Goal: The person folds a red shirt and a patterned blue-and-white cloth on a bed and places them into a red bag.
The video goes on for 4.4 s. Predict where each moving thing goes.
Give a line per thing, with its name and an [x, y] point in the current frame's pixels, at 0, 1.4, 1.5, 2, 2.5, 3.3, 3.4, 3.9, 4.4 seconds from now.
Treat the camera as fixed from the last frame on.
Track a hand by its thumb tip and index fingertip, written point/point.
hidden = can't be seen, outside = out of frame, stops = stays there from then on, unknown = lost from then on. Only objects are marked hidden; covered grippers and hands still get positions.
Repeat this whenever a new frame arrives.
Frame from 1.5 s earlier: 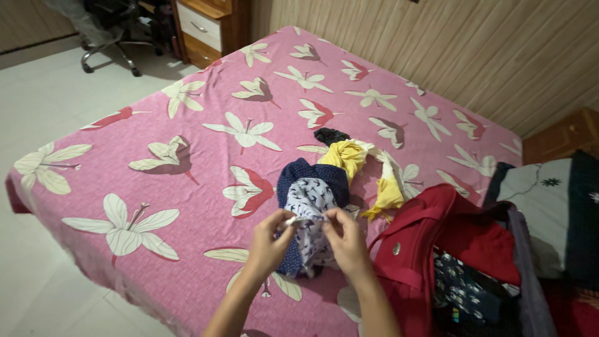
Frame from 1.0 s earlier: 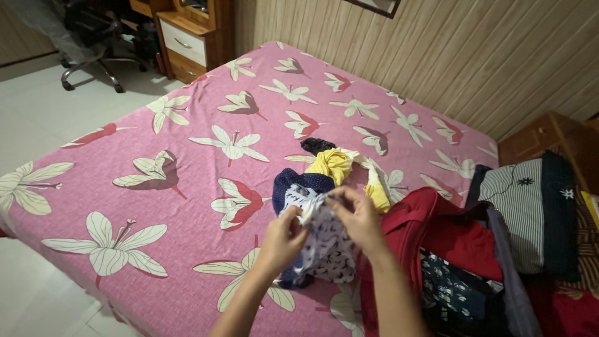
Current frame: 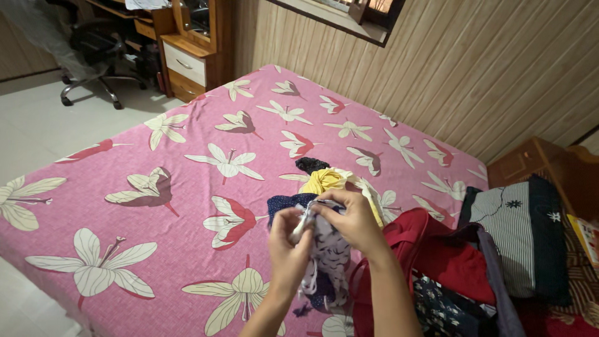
navy and white patterned cloth: [318, 242] [314, 231] [308, 230] [253, 126] [235, 195] [220, 263] [221, 262] [222, 264] [213, 256]
left hand: [311, 226]/[304, 216] [243, 244]/[230, 247] [230, 234]/[225, 231] [180, 58]/[173, 56] [175, 228]/[177, 228] outside outside outside [160, 296]/[170, 292]
right hand: [314, 208]/[314, 205] [381, 118]/[385, 122] [382, 116]/[385, 122] [389, 82]/[388, 84] [344, 232]/[343, 231] outside outside outside/[227, 328] outside/[224, 327]

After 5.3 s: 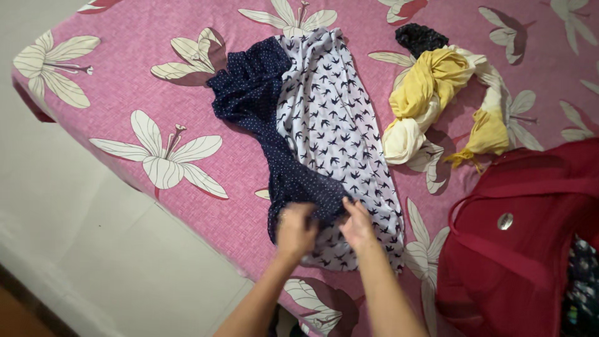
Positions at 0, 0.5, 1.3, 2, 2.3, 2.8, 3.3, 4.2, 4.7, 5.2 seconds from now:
navy and white patterned cloth: [309, 154] [314, 170] [321, 168] [331, 178] [330, 186] [329, 192] [329, 188] [339, 200] [387, 207] [538, 159]
left hand: [314, 219]/[312, 205] [239, 223]/[236, 219] [298, 239]/[296, 232] [305, 257]/[294, 237] [310, 246]/[293, 233] [278, 261]/[273, 251] [272, 229]/[273, 229] [310, 249]/[321, 261] [419, 225]/[410, 227] [402, 189]/[391, 175]
right hand: [345, 198]/[343, 194] [420, 212]/[409, 204] [323, 219]/[328, 214] [309, 230]/[315, 230] [301, 268]/[307, 269] [305, 303]/[291, 293] [338, 237]/[343, 220] [323, 286]/[326, 268] [464, 223]/[458, 213] outside

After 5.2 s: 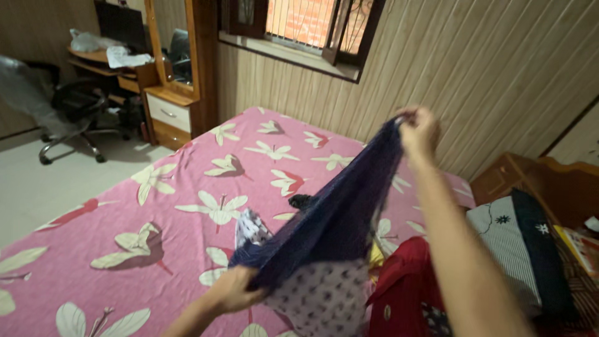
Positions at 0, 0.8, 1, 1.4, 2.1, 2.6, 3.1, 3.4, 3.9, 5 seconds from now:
navy and white patterned cloth: [323, 248] [281, 213] [274, 172] [267, 229] [225, 302] [207, 298] [195, 308] [199, 307] [189, 306] [233, 270]
left hand: [263, 291]/[258, 285] [120, 186]/[112, 189] [85, 82]/[81, 85] [80, 238]/[81, 232] [75, 333]/[61, 336] [242, 314]/[238, 300] [228, 333]/[242, 321] outside/[246, 332] [217, 326]/[224, 304] [129, 229]/[130, 186]
right hand: [403, 122]/[401, 114] [407, 177]/[403, 172] [426, 146]/[428, 141] [428, 237]/[431, 236] [358, 295]/[351, 289] [247, 289]/[238, 275] [243, 307]/[228, 291] [248, 318]/[235, 310] [234, 300]/[233, 299] [367, 168]/[369, 163]

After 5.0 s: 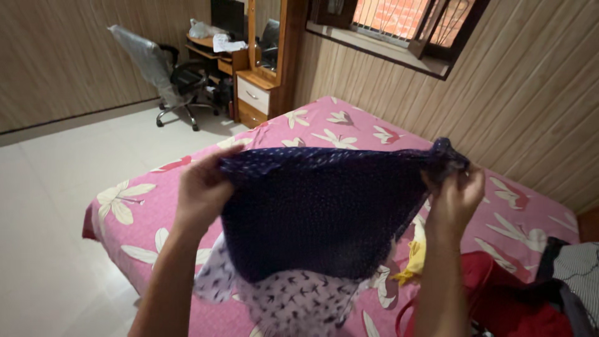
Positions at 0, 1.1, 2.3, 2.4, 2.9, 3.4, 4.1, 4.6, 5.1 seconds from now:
navy and white patterned cloth: [314, 229] [313, 177] [276, 227] [276, 227] [281, 228] [279, 240] [280, 235] [283, 239] [282, 241]
left hand: [236, 182]/[241, 148] [245, 115]/[249, 109] [239, 200]/[223, 200] [234, 234]/[220, 239] [234, 283]/[235, 290] [209, 323]/[206, 331] [262, 318]/[257, 297] [241, 322]/[238, 305] [242, 302]/[241, 304]
right hand: [452, 167]/[455, 162] [400, 136]/[402, 142] [322, 223]/[333, 224] [320, 265]/[326, 276] [326, 301]/[326, 305] outside [315, 306]/[315, 305] [330, 329]/[350, 326] [341, 314]/[335, 307]

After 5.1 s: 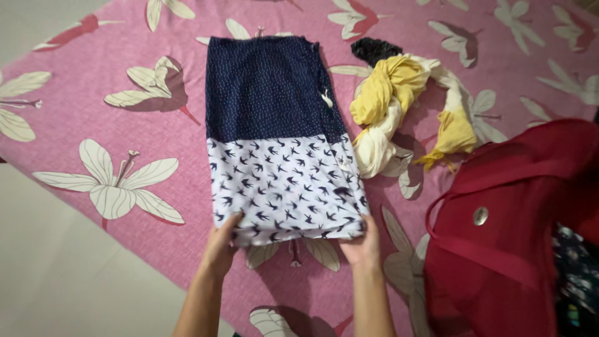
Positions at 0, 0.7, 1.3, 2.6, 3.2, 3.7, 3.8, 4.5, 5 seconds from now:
navy and white patterned cloth: [279, 140] [278, 177] [285, 163] [272, 125] [280, 176] [298, 232] [299, 225] [301, 208] [295, 221]
left hand: [240, 218]/[240, 216] [213, 191]/[208, 179] [231, 123]/[233, 127] [191, 134]/[198, 118] [184, 200]/[195, 196] [209, 272]/[218, 264] [210, 239]/[215, 232] [280, 252]/[282, 219] [210, 223]/[212, 210]
right hand: [361, 216]/[353, 207] [392, 189]/[388, 186] [351, 125]/[347, 124] [359, 141]/[349, 130] [392, 215]/[374, 201] [406, 269]/[391, 259] [397, 232]/[391, 222] [329, 250]/[322, 222] [382, 214]/[380, 202]

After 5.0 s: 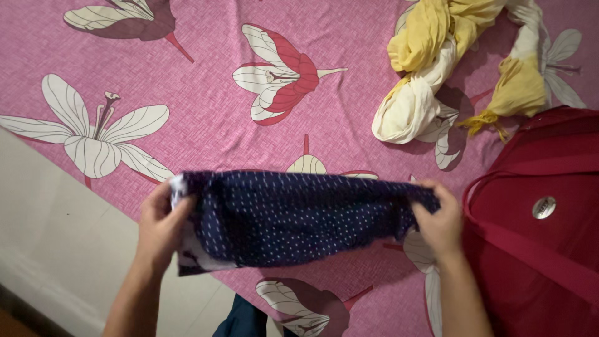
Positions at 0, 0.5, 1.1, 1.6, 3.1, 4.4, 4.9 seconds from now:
navy and white patterned cloth: [304, 217] [301, 192] [294, 192] [293, 192] [347, 199] [355, 196] [529, 279]
left hand: [193, 203]/[196, 185] [225, 148]/[208, 149] [196, 169]/[188, 177] [209, 193]/[197, 187] [409, 220]/[401, 189] [342, 191]/[327, 183] [503, 259]/[493, 240]
right hand: [414, 201]/[416, 186] [322, 176]/[332, 153] [327, 171]/[349, 150] [337, 177]/[361, 156] [404, 190]/[392, 186] [380, 194]/[379, 197] [582, 310]/outside

